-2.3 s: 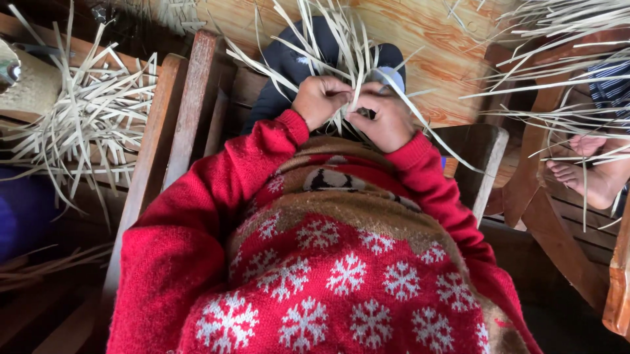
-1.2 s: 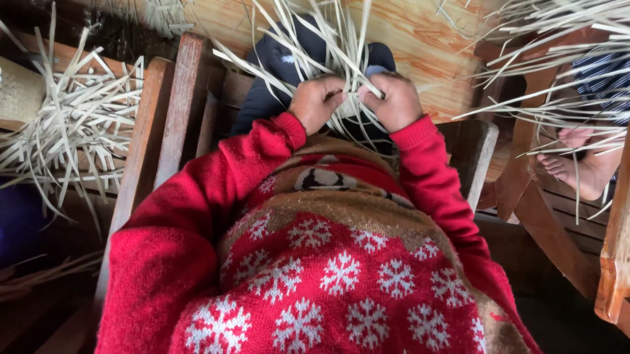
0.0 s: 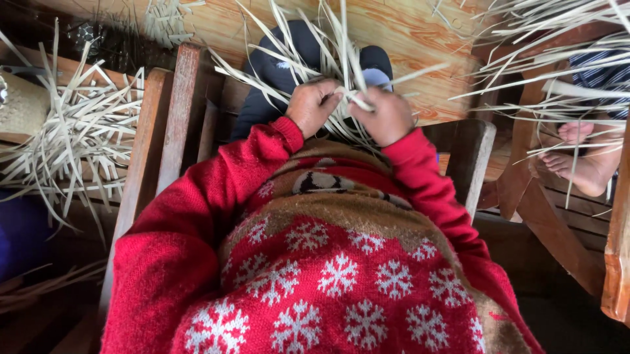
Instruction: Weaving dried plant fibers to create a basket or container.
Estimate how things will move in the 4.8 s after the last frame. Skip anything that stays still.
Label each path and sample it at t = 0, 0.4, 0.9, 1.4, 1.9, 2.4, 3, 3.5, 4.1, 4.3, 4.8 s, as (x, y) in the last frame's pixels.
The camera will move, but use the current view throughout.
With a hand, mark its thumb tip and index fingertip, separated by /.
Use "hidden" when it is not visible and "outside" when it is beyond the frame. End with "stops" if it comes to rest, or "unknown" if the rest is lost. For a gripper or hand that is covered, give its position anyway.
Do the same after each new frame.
left hand: (342, 96)/(341, 96) (344, 98)/(341, 93) (351, 86)/(349, 86) (342, 87)/(340, 89) (347, 102)/(349, 94) (346, 109)/(343, 107) (342, 97)/(340, 100) (343, 95)/(342, 96) (339, 97)/(345, 92) (345, 99)/(348, 98) (348, 102)/(347, 97)
right hand: (349, 104)/(365, 102) (349, 98)/(349, 95) (359, 90)/(360, 86) (355, 97)/(365, 103) (353, 91)/(353, 90) (340, 76)/(341, 72) (415, 120)/(419, 125) (345, 125)/(341, 118) (362, 130)/(359, 120) (344, 141)/(339, 125) (447, 103)/(472, 79)

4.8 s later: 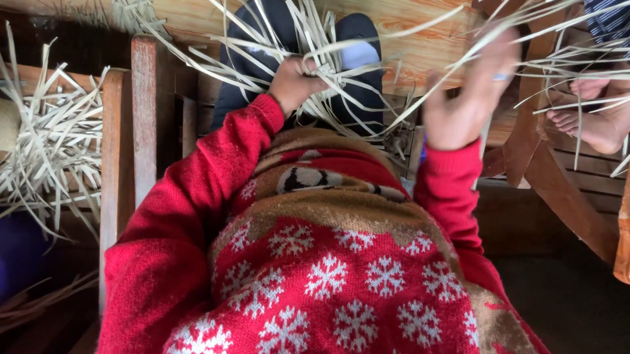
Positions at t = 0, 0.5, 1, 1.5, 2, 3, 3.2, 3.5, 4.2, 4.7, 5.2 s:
partly woven fiber basket: (326, 75) (327, 77) (325, 77) (324, 82) (318, 86) (326, 87) stops
left hand: (330, 84)/(328, 80) (333, 88)/(328, 84) (330, 81)/(327, 83) (331, 85)/(324, 79) (317, 52)/(310, 75) (330, 97)/(331, 79) (330, 96)/(331, 81) (332, 104)/(333, 90) (334, 96)/(333, 82) (332, 81)/(331, 81) (335, 99)/(335, 82)
right hand: (436, 78)/(461, 49) (341, 88)/(362, 34) (359, 143)/(353, 125) (410, 79)/(461, 48) (325, 122)/(328, 122) (335, 68)/(333, 75) (327, 67)/(328, 69) (327, 61)/(328, 65) (326, 50)/(329, 55) (341, 116)/(336, 121) (351, 85)/(344, 84)

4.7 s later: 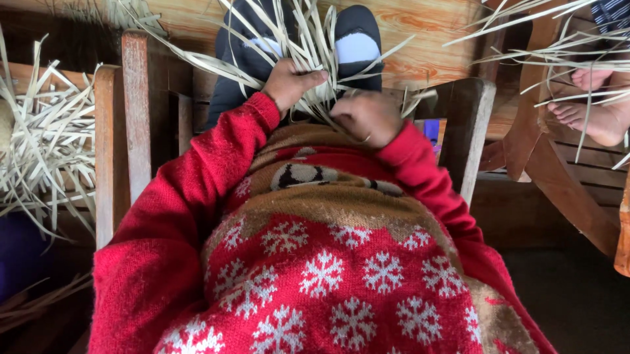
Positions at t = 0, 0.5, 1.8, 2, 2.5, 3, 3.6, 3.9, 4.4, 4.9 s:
left hand: (327, 77)/(326, 77) (330, 95)/(330, 78) (331, 96)/(329, 81) (329, 91)/(325, 78) (329, 87)/(326, 75) (329, 88)/(323, 72) (331, 91)/(326, 75) (331, 92)/(326, 74) (310, 86)/(292, 82) (290, 84)/(287, 82)
right hand: (337, 113)/(332, 117) (346, 81)/(339, 80) (236, 107)/(222, 107) (309, 54)/(300, 51) (336, 86)/(334, 84) (331, 88)/(328, 81) (338, 84)/(331, 63) (334, 96)/(322, 62) (331, 98)/(329, 68) (328, 95)/(318, 62)

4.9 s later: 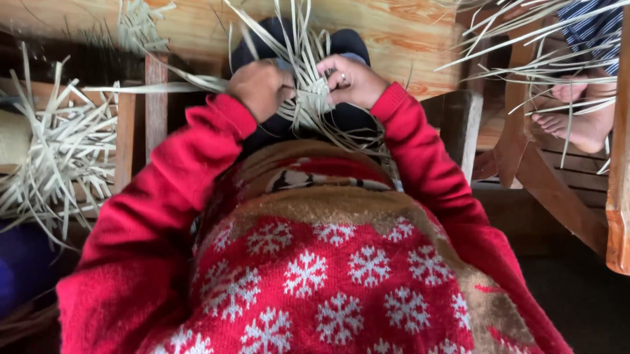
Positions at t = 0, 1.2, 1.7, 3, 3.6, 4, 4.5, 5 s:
left hand: (293, 94)/(290, 92) (313, 107)/(310, 105) (312, 89)/(311, 87) (308, 116)/(302, 115) (315, 129)/(312, 122) (319, 137)/(316, 131) stops
right hand: (328, 104)/(318, 74) (328, 115)/(318, 74) (349, 74)/(344, 45) (342, 122)/(333, 102) (354, 113)/(336, 100) (353, 112)/(328, 95) (350, 112)/(323, 90) (344, 110)/(312, 89)

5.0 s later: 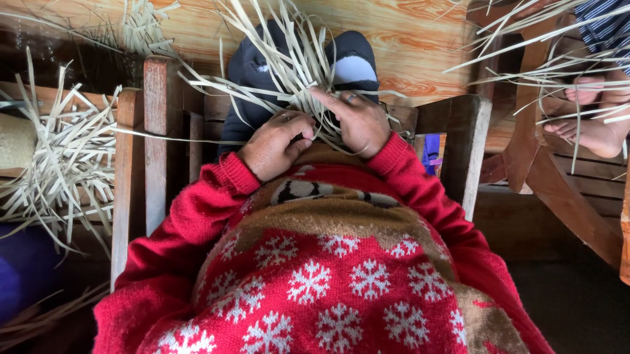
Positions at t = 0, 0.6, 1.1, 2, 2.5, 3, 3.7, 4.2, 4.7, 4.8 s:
partly woven fiber basket: (309, 97) (308, 100) (297, 105) stops
single dried fiber strip: hidden hidden hidden hidden hidden hidden (108, 95) (277, 162) (259, 150) (280, 147)
left hand: (317, 142)/(312, 138) (304, 134)/(300, 125) (84, 154)/(99, 141) outside (53, 213)/(70, 198) (72, 183)/(69, 182) (114, 143)/(136, 135) (273, 172)/(269, 165) (223, 169)/(231, 165) (230, 164)/(234, 160)
right hand: (344, 112)/(311, 90) (360, 112)/(336, 97) (388, 117)/(370, 107) (380, 121)/(369, 118) (380, 121)/(370, 119) (379, 123)/(371, 118) (360, 117)/(348, 116) (290, 159)/(279, 156) (398, 43)/(381, 45) (329, 104)/(313, 97)

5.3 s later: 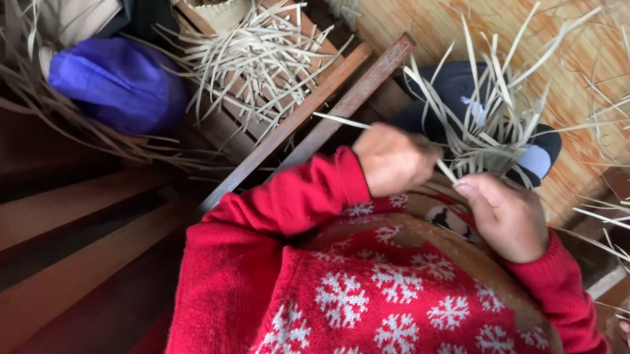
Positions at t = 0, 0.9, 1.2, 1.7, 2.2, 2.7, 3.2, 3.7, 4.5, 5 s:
pile of dried fiber strips: (251, 57) (251, 57) (251, 57) (251, 57) (251, 57) (251, 57) (264, 46) (250, 40) stops
single dried fiber strip: (446, 171) (486, 162) (472, 169) (462, 172) (458, 171) (459, 172) (460, 175) (460, 175) (460, 172) (477, 179)
single dried fiber strip: hidden hidden hidden hidden hidden hidden hidden hidden (199, 52) outside
left hand: (425, 162)/(419, 162) (215, 81)/(215, 77) (223, 69)/(222, 63) (193, 88)/(200, 82) (197, 94)/(209, 92) (261, 84)/(232, 24) (242, 89)/(254, 54) (223, 68)/(217, 42) outside outside
right hand: (468, 186)/(462, 181) (516, 197)/(509, 196) (501, 200)/(497, 199) (495, 202)/(490, 199) (492, 200)/(486, 198) (491, 201)/(486, 199) (491, 203)/(486, 200) (490, 203)/(485, 202) (489, 201)/(484, 198) (499, 202)/(496, 198)

